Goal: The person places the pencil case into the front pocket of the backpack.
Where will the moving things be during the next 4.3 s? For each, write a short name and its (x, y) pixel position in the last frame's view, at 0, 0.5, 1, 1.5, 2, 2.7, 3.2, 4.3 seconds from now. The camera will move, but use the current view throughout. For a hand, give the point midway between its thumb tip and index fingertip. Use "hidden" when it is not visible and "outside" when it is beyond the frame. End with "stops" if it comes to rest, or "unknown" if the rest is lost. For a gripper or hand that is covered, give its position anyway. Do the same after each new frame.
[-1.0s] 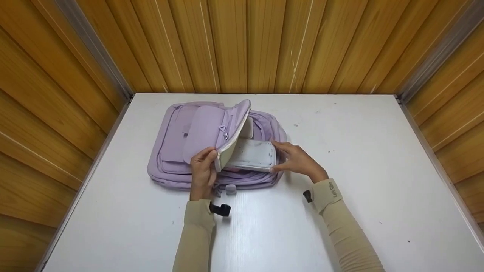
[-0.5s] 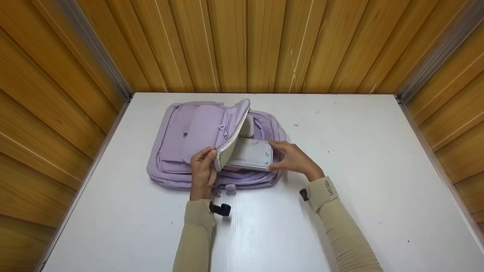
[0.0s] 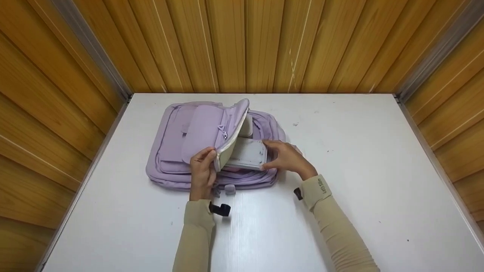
left hand: (219, 151) (219, 152) (218, 151) (218, 152) (218, 152) (218, 152) (220, 150) (247, 165)
right hand: (266, 157) (260, 158) (257, 155) (253, 155) (249, 155) (246, 155) (247, 154) (287, 151)

